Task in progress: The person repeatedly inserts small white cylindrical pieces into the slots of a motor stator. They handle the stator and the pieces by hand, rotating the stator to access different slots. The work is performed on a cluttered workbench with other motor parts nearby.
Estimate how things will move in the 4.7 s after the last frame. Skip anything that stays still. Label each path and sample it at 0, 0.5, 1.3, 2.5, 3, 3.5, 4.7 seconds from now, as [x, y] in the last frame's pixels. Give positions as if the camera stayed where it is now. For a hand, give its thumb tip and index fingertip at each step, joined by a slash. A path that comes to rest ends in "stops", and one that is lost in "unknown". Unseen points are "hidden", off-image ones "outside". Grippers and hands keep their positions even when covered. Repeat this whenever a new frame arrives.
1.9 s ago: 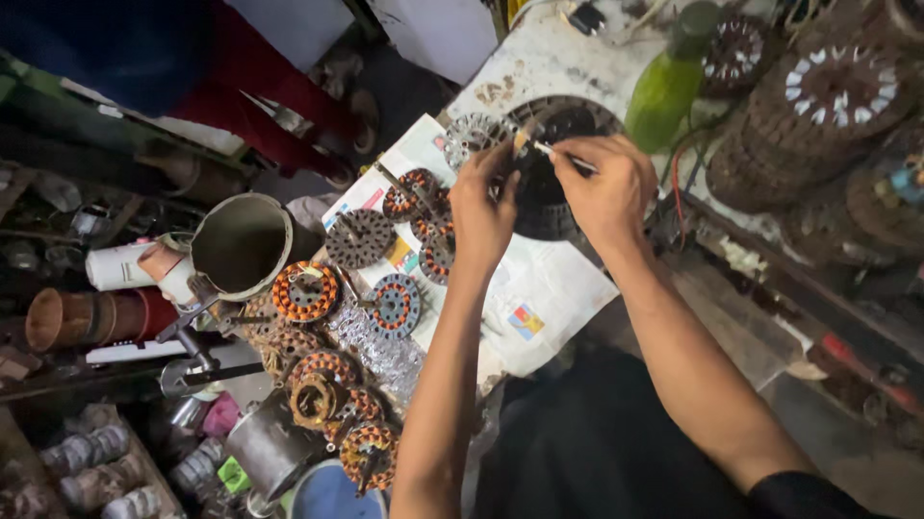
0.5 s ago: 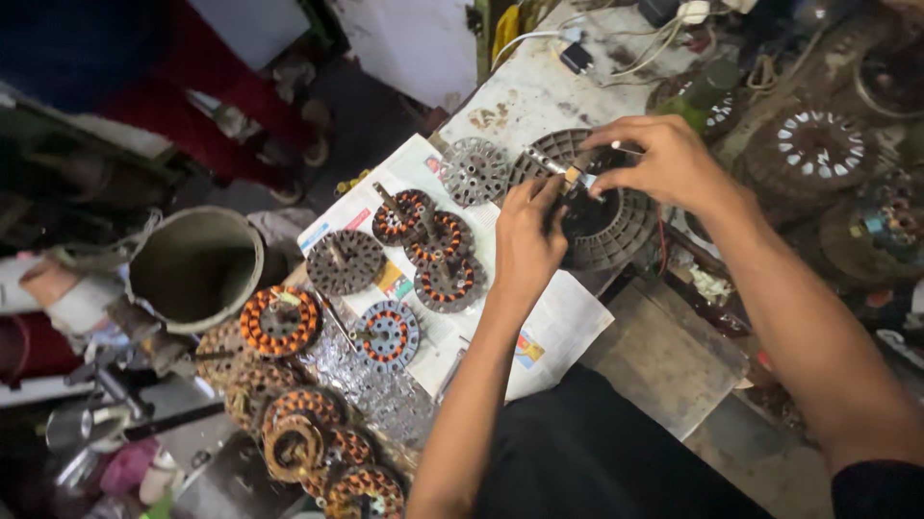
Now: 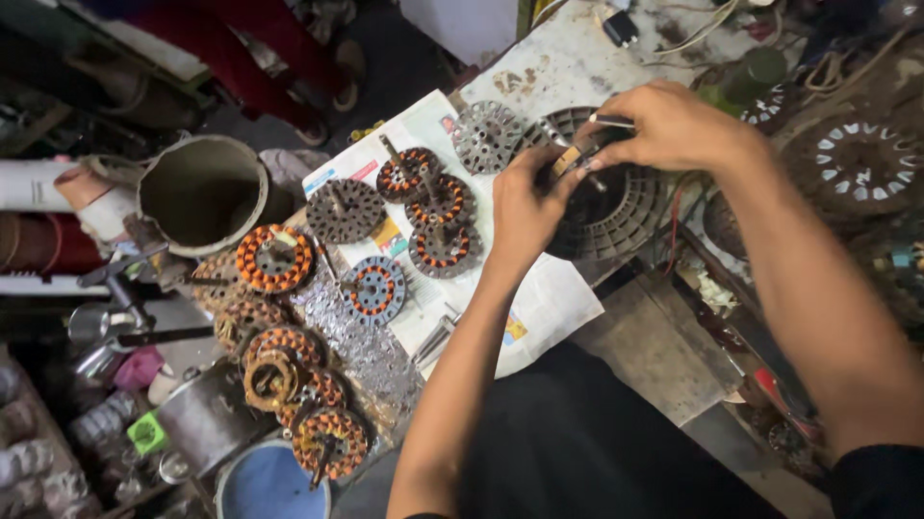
black motor stator with steel shaft: [580, 167] [602, 173] [602, 173] [602, 173] [602, 173] [602, 173] [601, 139]
thin metal rod tool: [612, 123] [730, 239] [583, 319] [529, 338] [579, 355] [578, 335] [653, 210]
small white insulation piece: hidden hidden [483, 296] [497, 343] [520, 351] [554, 330] hidden
left hand: [584, 172]/[563, 149] [497, 286]/[485, 277] [499, 286]/[490, 284] [498, 347]/[494, 330] [514, 342]/[513, 344] [552, 329]/[551, 323] [563, 178]/[559, 143]
right hand: [597, 172]/[588, 134] [733, 233]/[695, 233] [584, 318]/[573, 322] [525, 339]/[524, 325] [539, 361]/[531, 343] [564, 340]/[563, 329] [584, 167]/[591, 149]

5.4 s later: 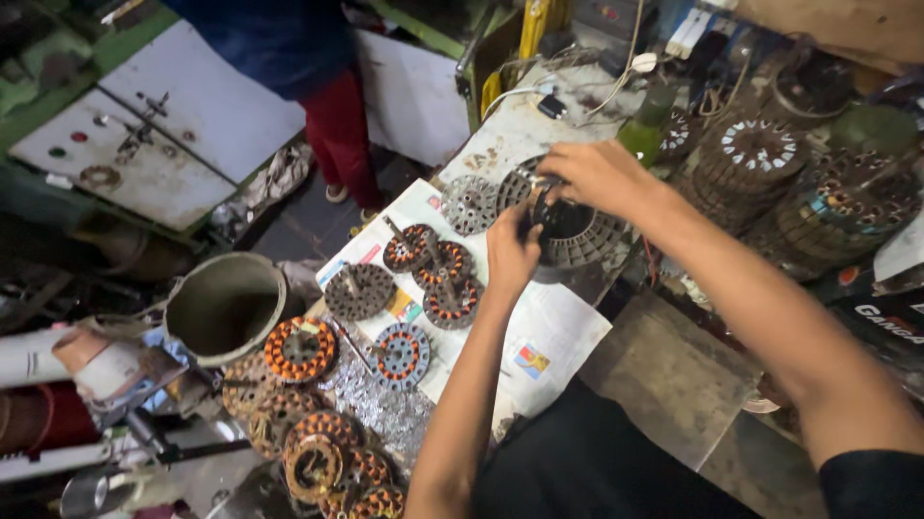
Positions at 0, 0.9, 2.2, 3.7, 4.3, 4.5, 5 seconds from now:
black motor stator with steel shaft: [554, 205] [555, 201] [585, 192] [585, 192] [585, 192] [586, 183] [584, 179]
thin metal rod tool: hidden hidden [588, 375] [606, 351] [646, 260] [624, 220] [602, 207]
small white insulation piece: hidden hidden [583, 362] [588, 349] [615, 246] [597, 208] [580, 191]
left hand: [538, 230]/[531, 205] [543, 232]/[523, 207] [574, 363]/[576, 359] [597, 355]/[588, 346] [569, 246]/[546, 227] [567, 210]/[551, 200] [570, 207]/[555, 192]
right hand: [557, 201]/[545, 171] [553, 206]/[558, 187] [596, 385]/[590, 369] [601, 357]/[595, 348] [621, 256]/[626, 243] [605, 215]/[608, 203] [589, 204]/[591, 183]

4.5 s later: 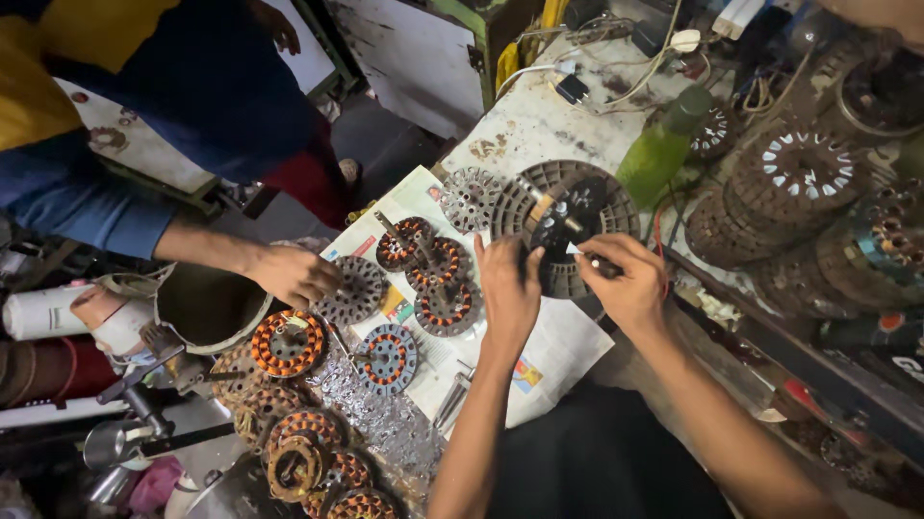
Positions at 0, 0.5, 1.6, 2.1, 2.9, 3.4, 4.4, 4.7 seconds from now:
thin metal rod tool: [602, 265] [577, 252] [590, 249] [594, 246] [582, 238] [597, 232] [589, 250] [588, 268]
small white insulation piece: [573, 249] [554, 231] [551, 239] [550, 240] [558, 236] hidden hidden hidden
left hand: [541, 248]/[524, 237] [542, 248]/[526, 231] [537, 254]/[524, 233] [538, 255]/[524, 232] [535, 253]/[523, 232] [543, 256]/[522, 236] [547, 248]/[529, 234] [551, 240]/[540, 214]
right hand: [582, 257]/[585, 244] [564, 245]/[566, 225] [559, 248]/[559, 223] [563, 242]/[556, 226] [558, 240]/[568, 228] [565, 228]/[570, 215] [567, 240]/[576, 228] [575, 250]/[580, 237]

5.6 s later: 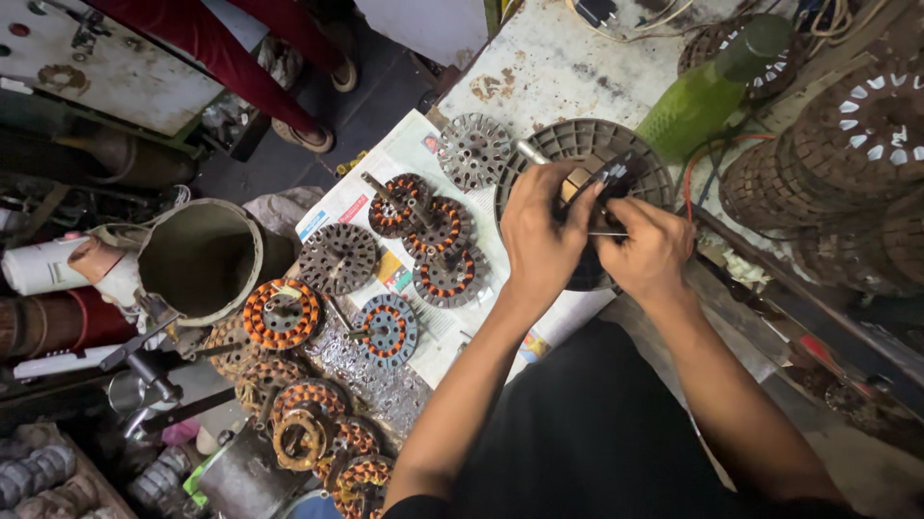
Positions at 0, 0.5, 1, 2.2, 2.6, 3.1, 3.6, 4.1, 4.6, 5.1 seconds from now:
thin metal rod tool: [606, 234] [616, 219] [719, 332] [619, 359] [628, 374] [654, 378] [675, 290] [691, 257] [627, 214] [584, 154]
small white insulation piece: hidden hidden hidden [613, 362] [606, 373] [624, 377] [625, 272] hidden hidden hidden
left hand: [597, 184]/[578, 163] [511, 225]/[493, 208] [523, 276]/[524, 270] [609, 371]/[610, 358] [612, 377]/[606, 373] [621, 380]/[614, 372] [585, 299]/[551, 272] [553, 229]/[532, 199] [548, 229]/[530, 195] [548, 236]/[532, 200]
right hand: [598, 215]/[607, 200] [590, 228]/[611, 206] [724, 318]/[706, 309] [627, 374]/[618, 358] [625, 377]/[620, 368] [637, 377]/[635, 365] [646, 281]/[649, 270] [598, 208]/[603, 201] [606, 236]/[609, 163] [588, 205]/[569, 158]

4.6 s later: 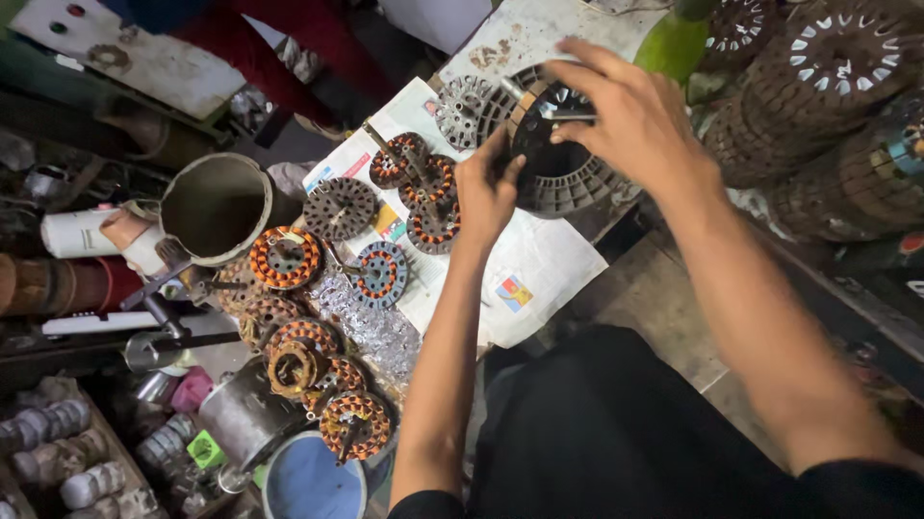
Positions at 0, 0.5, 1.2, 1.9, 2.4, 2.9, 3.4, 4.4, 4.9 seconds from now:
thin metal rod tool: [573, 117] [547, 84] [678, 123] [725, 243] [679, 258] [634, 259] [592, 287] [586, 298] [591, 310]
small white insulation piece: hidden hidden hidden hidden hidden hidden [569, 295] [565, 301] [569, 314]
left hand: [520, 160]/[504, 128] [518, 164]/[505, 130] [477, 265]/[476, 255] [477, 265]/[476, 261] [477, 257]/[476, 255] [487, 251]/[485, 248] [558, 287]/[561, 292] [571, 306]/[561, 288] [562, 307]/[560, 307]
right hand: [558, 141]/[555, 67] [551, 130]/[536, 91] [613, 161]/[611, 119] [670, 257]/[666, 242] [640, 273]/[636, 260] [624, 273]/[615, 256] [593, 296]/[584, 285] [585, 301]/[582, 292] [581, 316]/[576, 301]

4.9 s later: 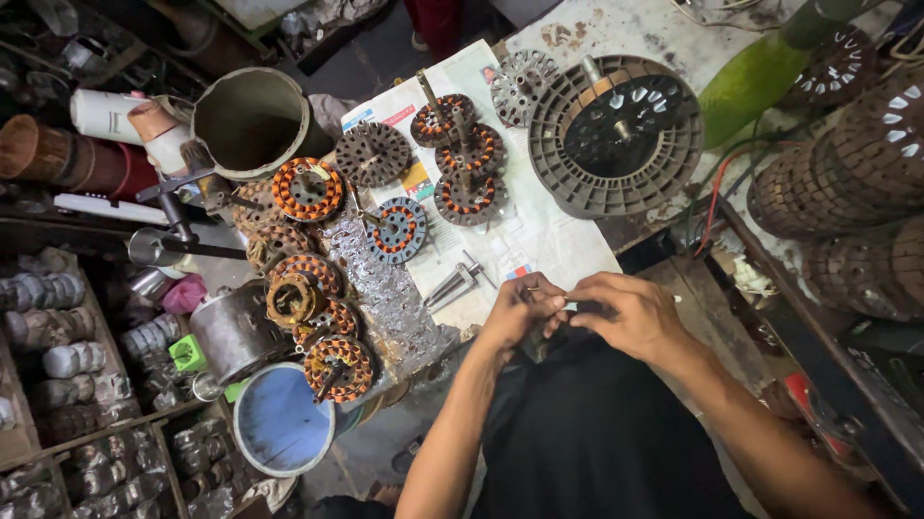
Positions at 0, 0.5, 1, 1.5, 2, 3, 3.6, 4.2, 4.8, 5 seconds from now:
black motor stator with steel shaft: [619, 121] [619, 121] [606, 100] [604, 107] [594, 111] [588, 111] [610, 116] stops
thin metal rod tool: [592, 307] [607, 277] [636, 149] [690, 164] hidden hidden [812, 141] [692, 301] [634, 338] [576, 363]
small white insulation piece: [569, 306] [583, 270] [595, 115] [588, 110] [581, 105] hidden hidden hidden hidden hidden
left hand: [563, 298]/[561, 298] [572, 274]/[574, 265] [570, 127]/[553, 97] [560, 135]/[564, 111] [555, 122]/[562, 88] [548, 118]/[537, 97] [470, 150]/[472, 149] [492, 245]/[492, 228] [506, 262]/[513, 253] [523, 315]/[531, 302]
right hand: [580, 311]/[579, 295] [590, 275]/[594, 263] [602, 128]/[615, 117] [597, 109]/[601, 102] [583, 119]/[593, 58] [593, 113]/[604, 69] [710, 128]/[733, 100] [647, 277]/[647, 270] [626, 339]/[627, 319] [576, 363]/[576, 358]

